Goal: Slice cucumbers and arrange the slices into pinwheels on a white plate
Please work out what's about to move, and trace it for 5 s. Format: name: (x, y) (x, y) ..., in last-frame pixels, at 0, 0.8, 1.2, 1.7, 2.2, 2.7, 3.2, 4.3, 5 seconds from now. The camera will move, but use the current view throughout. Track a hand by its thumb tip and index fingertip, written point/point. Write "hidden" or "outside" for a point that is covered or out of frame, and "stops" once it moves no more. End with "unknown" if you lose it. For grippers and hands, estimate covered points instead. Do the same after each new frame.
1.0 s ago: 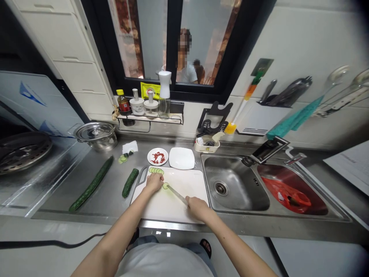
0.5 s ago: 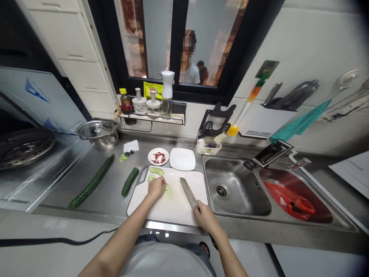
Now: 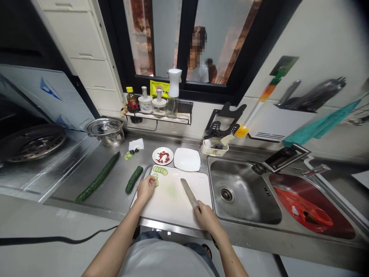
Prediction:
kitchen knife with black handle: (191, 197) (191, 197) (192, 197) (191, 197) (190, 196) (183, 203) (183, 202) (181, 200) (180, 200)
thin cucumber slice: (165, 172) (165, 172) (165, 173) (167, 179) (169, 184) stops
left hand: (154, 182)/(155, 181) (160, 175)/(161, 171) (165, 172)/(165, 171) (165, 177)/(166, 174) (165, 183)/(166, 181) stops
right hand: (197, 207)/(195, 207) (196, 205)/(195, 205) (197, 206)/(195, 205) (197, 206)/(194, 206) (196, 206)/(194, 206) (191, 211)/(190, 212) (191, 211)/(189, 211) (188, 207)/(185, 206) (189, 208)/(185, 207)

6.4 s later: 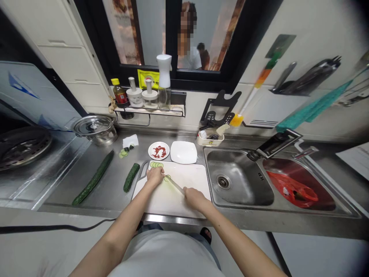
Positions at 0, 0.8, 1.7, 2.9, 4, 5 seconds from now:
kitchen knife with black handle: (180, 189) (180, 189) (182, 193) (193, 189) stops
thin cucumber slice: (167, 178) (167, 178) (167, 178) (168, 178) (165, 183) (151, 181)
left hand: (163, 175)/(163, 173) (164, 175)/(163, 173) (163, 175)/(163, 173) (165, 176)/(166, 176) (163, 182)/(163, 182) (147, 181)/(148, 180)
right hand: (189, 196)/(185, 195) (190, 195)/(185, 194) (192, 201)/(188, 199) (198, 199)/(198, 203) stops

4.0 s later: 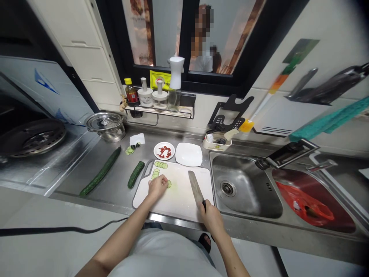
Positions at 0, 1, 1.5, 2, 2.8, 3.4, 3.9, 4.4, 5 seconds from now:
kitchen knife with black handle: (197, 192) (197, 191) (195, 191) (196, 191) (195, 192) (192, 194) (187, 202) (185, 201) (185, 200)
thin cucumber slice: (168, 184) (154, 180) hidden hidden hidden hidden hidden hidden hidden
thin cucumber slice: (165, 166) (165, 166) (165, 166) (165, 166) (172, 180) stops
left hand: (166, 183)/(167, 183) (151, 180)/(152, 179) (159, 170)/(160, 167) (164, 166)/(165, 163) (172, 178)/(174, 180) (168, 177)/(169, 176) stops
right hand: (201, 202)/(203, 207) (201, 202)/(202, 207) (200, 203)/(201, 207) (200, 203)/(201, 207) (200, 203)/(201, 206) (198, 205)/(200, 208) (195, 212)/(197, 215) (193, 213)/(195, 215) (191, 208)/(192, 211)

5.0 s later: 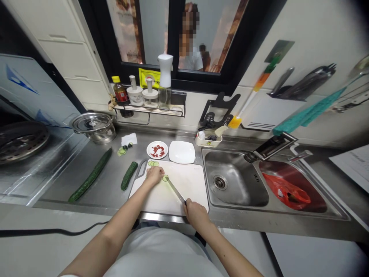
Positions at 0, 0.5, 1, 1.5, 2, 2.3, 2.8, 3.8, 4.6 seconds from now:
kitchen knife with black handle: (179, 196) (178, 193) (179, 192) (179, 192) (179, 192) (178, 193) (179, 194) (182, 191) (189, 191)
right hand: (185, 204)/(187, 206) (186, 201)/(186, 203) (186, 201)/(186, 203) (187, 201)/(187, 203) (187, 201)/(187, 203) (186, 201)/(186, 203) (187, 202)/(187, 204) (192, 197)/(192, 196) (193, 200)/(194, 204)

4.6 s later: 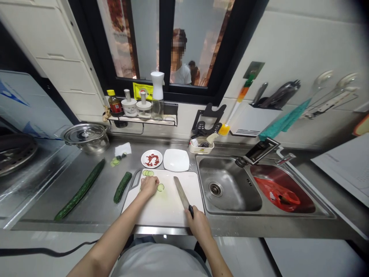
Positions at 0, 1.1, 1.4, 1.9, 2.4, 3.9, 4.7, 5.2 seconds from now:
kitchen knife with black handle: (184, 199) (184, 197) (184, 197) (184, 197) (184, 197) (184, 197) (184, 198) (179, 205)
thin cucumber slice: (161, 188) (154, 194) (145, 195) (142, 195) (142, 195) (142, 197) hidden hidden
thin cucumber slice: (151, 174) (151, 174) (151, 174) (151, 174) (151, 174) (154, 177) (163, 188) (163, 188)
left hand: (157, 183)/(158, 184) (151, 192)/(153, 188) (141, 194)/(142, 188) (137, 194)/(138, 189) (138, 194)/(139, 189) (151, 175)/(152, 175) (160, 183)/(161, 184) (160, 184)/(160, 184)

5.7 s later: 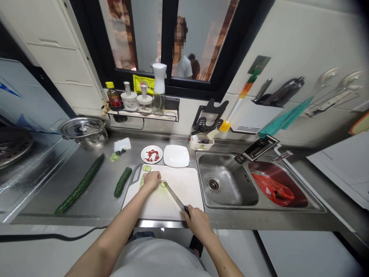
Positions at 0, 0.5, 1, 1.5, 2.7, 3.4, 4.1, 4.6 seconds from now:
right hand: (184, 211)/(187, 212) (184, 209)/(186, 210) (184, 209)/(186, 211) (184, 208)/(186, 210) (186, 204)/(187, 204) (184, 205)/(187, 205) (188, 209)/(189, 209) (186, 210)/(188, 213)

